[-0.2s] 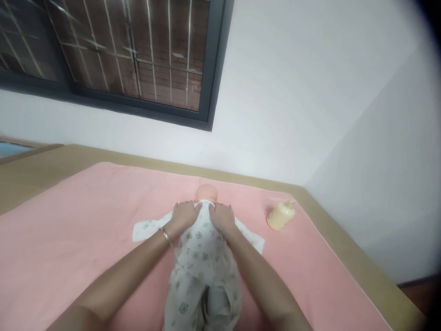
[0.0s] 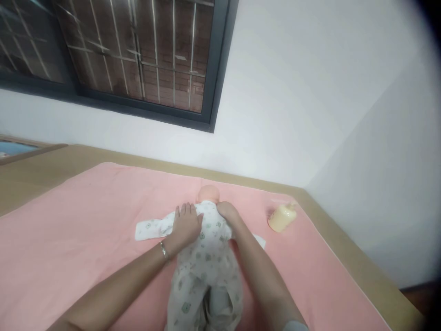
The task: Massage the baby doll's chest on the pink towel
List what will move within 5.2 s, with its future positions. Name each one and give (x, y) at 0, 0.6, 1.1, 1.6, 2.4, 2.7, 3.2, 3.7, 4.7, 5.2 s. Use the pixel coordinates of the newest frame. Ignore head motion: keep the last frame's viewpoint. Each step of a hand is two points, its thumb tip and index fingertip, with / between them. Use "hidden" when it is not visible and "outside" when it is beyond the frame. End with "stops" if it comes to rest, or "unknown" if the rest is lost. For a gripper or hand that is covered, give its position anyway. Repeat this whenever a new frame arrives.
left hand: (201, 212)/(194, 206) (202, 211)/(198, 209) (201, 211)/(198, 210) (206, 217)/(199, 205) (206, 201)/(200, 211) (204, 202)/(201, 210) (204, 202)/(201, 212) (205, 203)/(199, 211) (207, 211)/(199, 211) (210, 212)/(201, 210)

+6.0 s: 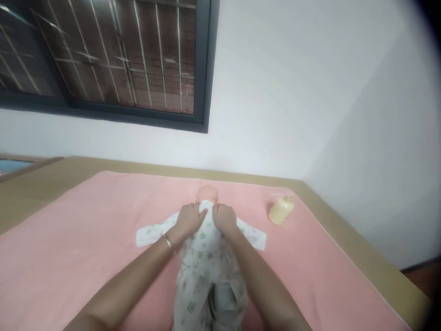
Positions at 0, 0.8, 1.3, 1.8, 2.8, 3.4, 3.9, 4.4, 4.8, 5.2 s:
left hand: (207, 210)/(202, 209) (207, 215)/(202, 209) (207, 202)/(201, 212) (206, 203)/(200, 211) (209, 228)/(199, 214) (208, 220)/(201, 209) (209, 216)/(201, 207) (205, 213)/(200, 208) (205, 206)/(202, 209) (202, 204)/(202, 208)
right hand: (216, 208)/(217, 210) (215, 207)/(219, 210) (212, 204)/(216, 210) (213, 204)/(216, 211) (219, 203)/(219, 209) (218, 199)/(219, 207) (219, 203)/(221, 210) (215, 205)/(218, 208) (212, 209)/(218, 208) (209, 218)/(219, 209)

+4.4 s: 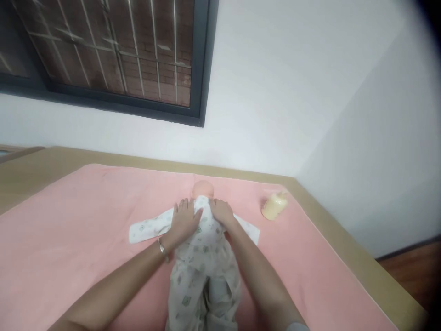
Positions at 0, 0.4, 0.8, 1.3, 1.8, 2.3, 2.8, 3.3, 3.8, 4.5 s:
left hand: (200, 209)/(194, 204) (200, 203)/(197, 206) (197, 200)/(196, 204) (202, 200)/(196, 206) (201, 198)/(194, 204) (201, 198)/(194, 205) (196, 200)/(192, 204) (207, 251)/(211, 232) (207, 253)/(212, 232) (207, 251)/(214, 238)
right hand: (210, 201)/(212, 205) (206, 205)/(212, 204) (203, 214)/(213, 205) (207, 196)/(210, 205) (207, 198)/(210, 207) (207, 198)/(209, 207) (210, 201)/(211, 206) (201, 212)/(195, 199) (197, 217)/(191, 204) (194, 214)/(187, 204)

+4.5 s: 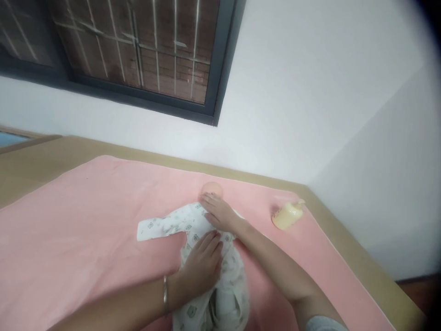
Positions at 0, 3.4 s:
baby doll in white patterned outfit: (210, 255) (213, 212)
left hand: (217, 257)/(225, 244) (286, 192)/(292, 196)
right hand: (205, 215)/(198, 204) (364, 170)/(354, 164)

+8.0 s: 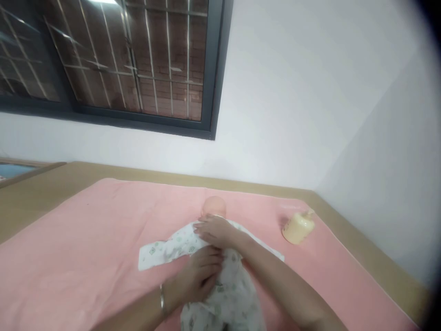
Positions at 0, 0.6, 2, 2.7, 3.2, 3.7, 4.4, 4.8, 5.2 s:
baby doll in white patterned outfit: (218, 279) (217, 280) (213, 286) (219, 288) (220, 285) (219, 281) (219, 281) (221, 283) (223, 283)
left hand: (216, 275)/(226, 275) (213, 279)/(224, 271) (218, 289)/(232, 287) (212, 233)/(212, 224) (212, 224)/(205, 223) (212, 234)/(206, 225) (213, 218)/(206, 226) (213, 228)/(203, 225) (214, 234)/(206, 223)
right hand: (203, 235)/(195, 233) (201, 235)/(193, 228) (216, 248)/(209, 231) (224, 243)/(221, 227) (225, 221)/(229, 226) (226, 220)/(228, 226) (220, 233)/(228, 224) (223, 221)/(227, 224) (226, 216)/(227, 225)

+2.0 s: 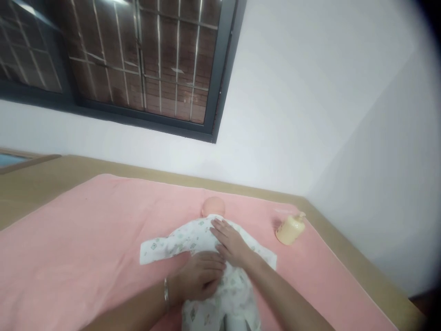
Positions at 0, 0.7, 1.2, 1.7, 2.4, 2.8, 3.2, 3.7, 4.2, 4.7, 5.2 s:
left hand: (219, 278)/(232, 277) (213, 229)/(212, 221) (212, 221)/(205, 220) (213, 230)/(206, 222) (214, 215)/(205, 223) (213, 225)/(203, 222) (214, 231)/(206, 220) (215, 212)/(207, 221) (213, 214)/(206, 222) stops
right hand: (216, 243)/(210, 227) (223, 239)/(221, 225) (224, 219)/(227, 224) (226, 218)/(226, 224) (220, 230)/(227, 222) (223, 219)/(226, 223) (225, 214)/(226, 223) (224, 215)/(224, 222) (224, 216)/(224, 223) (222, 217)/(224, 224) (221, 228)/(225, 220)

